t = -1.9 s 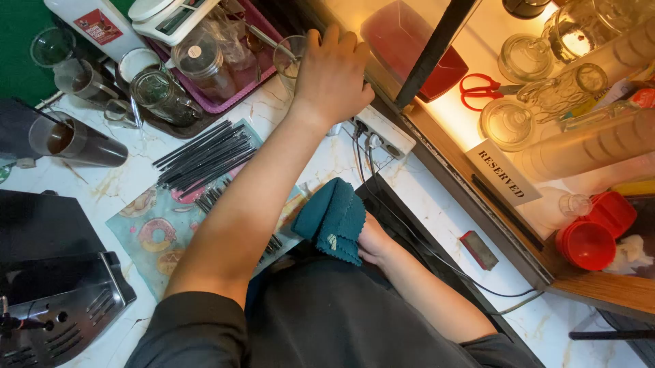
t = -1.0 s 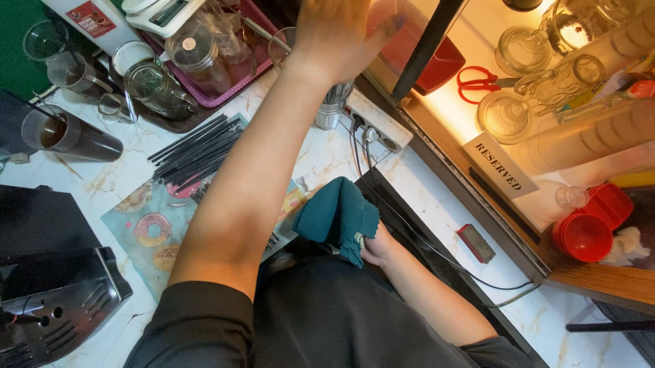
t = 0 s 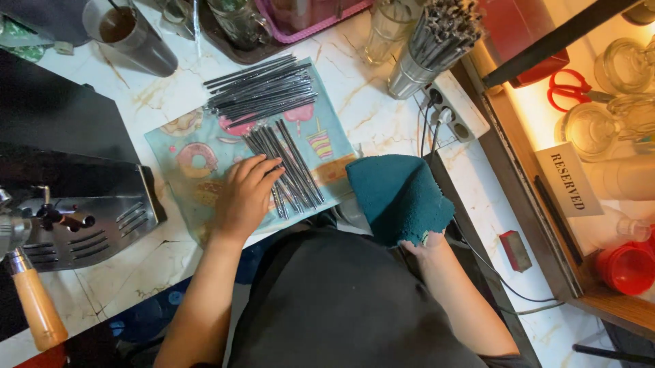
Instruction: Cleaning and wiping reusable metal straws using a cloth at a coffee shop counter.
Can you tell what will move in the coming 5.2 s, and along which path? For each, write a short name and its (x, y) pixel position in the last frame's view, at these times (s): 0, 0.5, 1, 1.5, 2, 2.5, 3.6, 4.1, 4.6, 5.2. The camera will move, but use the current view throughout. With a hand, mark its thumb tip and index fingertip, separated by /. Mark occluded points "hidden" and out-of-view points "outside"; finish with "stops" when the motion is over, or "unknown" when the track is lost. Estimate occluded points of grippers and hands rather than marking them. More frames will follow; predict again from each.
teal cloth: (401, 197) (368, 195) (295, 184) (238, 157) (265, 85) (255, 160) (306, 156) (227, 161) (265, 125) (258, 142)
metal straw: hidden (270, 152) (288, 157) (253, 119) (244, 135) (255, 138) (189, 95) (265, 144) (241, 150) (262, 134)
left hand: (270, 186)/(280, 166) (259, 171)/(261, 162) (250, 180)/(266, 185) (241, 183)/(247, 183) (226, 167)/(242, 175) (236, 166)/(248, 173) (138, 128)/(150, 123) (227, 168)/(229, 146) (225, 161)/(235, 164) (213, 156)/(228, 167)
right hand: (431, 190)/(404, 173) (389, 193)/(370, 172) (297, 196)/(297, 179) (235, 154)/(238, 147) (266, 77)/(264, 75) (262, 160)/(262, 148) (294, 146)/(294, 135) (236, 177)/(235, 160) (268, 122)/(272, 108) (257, 163)/(259, 141)

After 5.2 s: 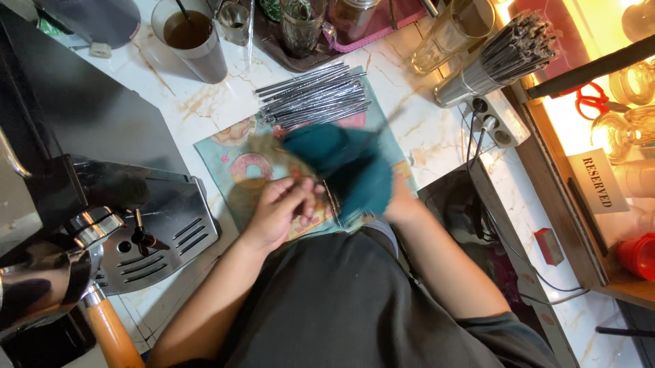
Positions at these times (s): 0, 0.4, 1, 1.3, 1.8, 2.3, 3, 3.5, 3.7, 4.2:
teal cloth: (346, 166) (334, 178) (396, 149) (420, 167) (634, 124) outside (642, 119) (615, 63) (565, 57) (339, 194)
metal straw: (353, 158) (374, 145) (351, 169) (353, 176) (548, 93) (574, 91) hidden hidden hidden hidden
left hand: (304, 182)/(316, 192) (314, 194)/(317, 191) (311, 188)/(317, 188) (309, 191)/(314, 184) (304, 185)/(311, 188) (302, 185)/(311, 186) (299, 180)/(306, 178) (303, 183)/(311, 186) (299, 184)/(307, 184) (314, 210)/(312, 185)
right hand: (347, 187)/(345, 164) (343, 186)/(339, 178) (412, 154)/(412, 142) (425, 172)/(424, 170) (632, 140)/(630, 116) outside (644, 119)/(650, 109) (619, 59)/(629, 45) (536, 79)/(539, 66) (374, 224)/(372, 197)

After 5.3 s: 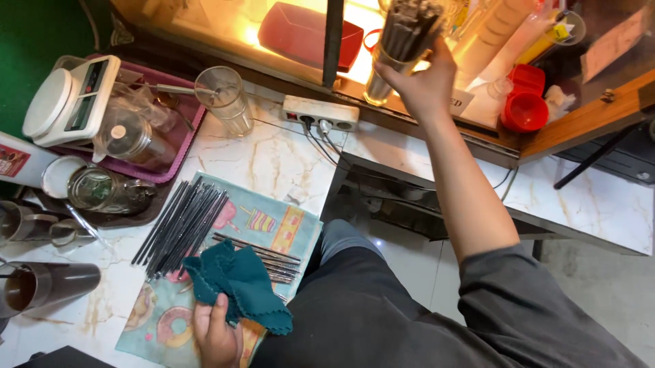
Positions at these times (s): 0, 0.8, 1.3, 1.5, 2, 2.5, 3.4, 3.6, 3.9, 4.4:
teal cloth: (237, 284) (257, 272) (283, 232) (319, 184) (316, 224) (281, 225) (257, 175) (264, 223) (265, 256) (295, 296)
glass full of metal straws: (399, 53) (381, 39) stops
metal straw: hidden hidden hidden hidden (190, 273) (256, 224) (245, 248) (247, 245) (260, 238) (244, 292)
left hand: (223, 296)/(221, 270) (271, 289)/(228, 246) (251, 287)/(249, 270) (219, 290)/(214, 266) (209, 281)/(210, 269) (259, 275)/(272, 271) (259, 292)/(271, 288) (256, 290)/(266, 283) (286, 296)/(281, 293) (229, 292)/(239, 289)
right hand: (380, 65)/(411, 35) (284, 263)/(269, 254) (309, 215)/(297, 210) (366, 172)/(305, 157) (287, 239)/(274, 219) (283, 233)/(271, 238) (270, 154)/(250, 161) (281, 208)/(275, 215) (271, 251)/(264, 257) (282, 289)/(271, 296)

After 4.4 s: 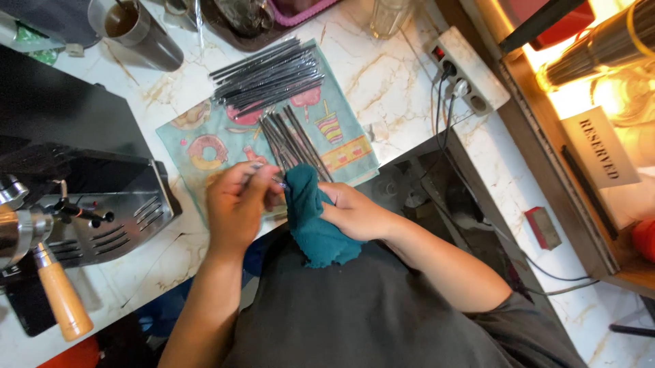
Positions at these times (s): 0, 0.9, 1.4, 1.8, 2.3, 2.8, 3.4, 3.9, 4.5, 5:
teal cloth: (315, 220) (310, 179) (359, 130) (395, 143) outside outside outside outside (412, 175) (392, 155)
metal straw: (279, 182) (329, 134) (343, 171) (347, 172) outside hidden hidden hidden hidden hidden
left hand: (270, 171)/(277, 175) (310, 198)/(311, 193) (313, 201)/(318, 196) (299, 199)/(304, 192) (301, 198)/(312, 192) (302, 200)/(314, 195) (294, 195)/(305, 191) (289, 187)/(294, 178) (276, 172)/(288, 159) (281, 177)/(290, 168)
right hand: (310, 206)/(295, 203) (322, 198)/(314, 187) (375, 134)/(365, 126) (399, 148)/(391, 146) outside outside outside outside (452, 162)/(413, 134) (432, 139)/(389, 119)

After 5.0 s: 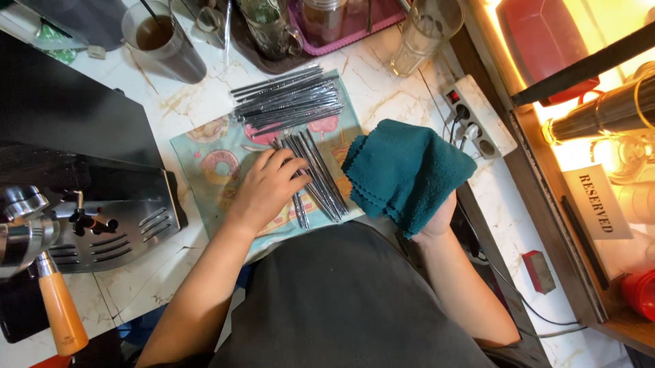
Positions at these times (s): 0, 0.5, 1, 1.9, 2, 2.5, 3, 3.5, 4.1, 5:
teal cloth: (407, 174) (394, 152) (363, 162) (345, 217) (346, 214) (390, 170) (413, 159) (342, 193) (348, 234) (350, 229)
metal straw: hidden (273, 153) (289, 145) (339, 158) (343, 162) (348, 194) (322, 164) (310, 221) (300, 224) (379, 195)
left hand: (294, 186)/(304, 178) (260, 178)/(268, 173) (279, 190)/(297, 191) (318, 211)/(326, 223) (320, 209)/(327, 226) (331, 220)/(342, 229) (300, 220)/(312, 225) (300, 226)/(311, 229) (281, 212)/(286, 218) (326, 211)/(335, 207)
right hand: (448, 162)/(406, 140) (409, 157)/(383, 127) (304, 175)/(307, 134) (314, 220)/(312, 193) (318, 221)/(316, 200) (374, 154)/(362, 149) (421, 139)/(393, 129) (318, 223)/(324, 203) (336, 241)/(325, 231) (353, 204)/(356, 176)

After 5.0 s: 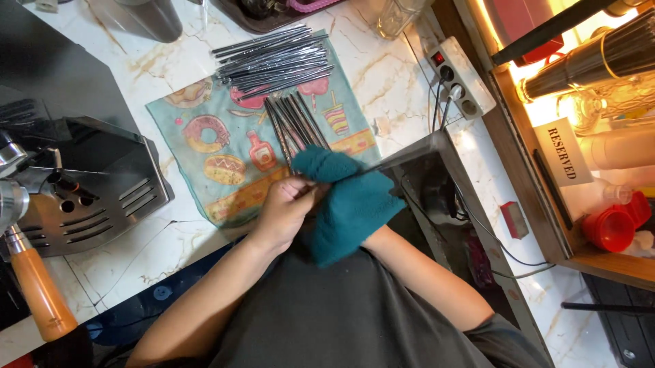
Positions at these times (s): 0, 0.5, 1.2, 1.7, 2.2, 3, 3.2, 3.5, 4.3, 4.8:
teal cloth: (346, 202) (406, 150) (442, 114) (437, 123) (445, 120) (444, 106) (440, 114) (433, 114) (470, 106) (353, 196)
clear drinking glass: (399, 16) (399, 16) (399, 16) (399, 16) outside (223, 106) stops
metal straw: (374, 168) (350, 165) (353, 40) outside outside (208, 133) (212, 126) stops
left hand: (319, 187)/(328, 182) (313, 188)/(315, 186) (298, 79)/(294, 70) outside (445, 19)/outside (249, 135)/(195, 82) (253, 140)/(173, 80) (295, 187)/(292, 176) (313, 180)/(319, 169) (335, 161)/(331, 152)
right hand: (348, 178)/(349, 149) (399, 127)/(382, 120) (419, 90)/(421, 95) (445, 82)/(432, 105) (446, 86)/(433, 103) (439, 75)/(430, 88) (442, 85)/(432, 92) (446, 84)/(435, 91) (474, 76)/(442, 109) (332, 190)/(337, 148)

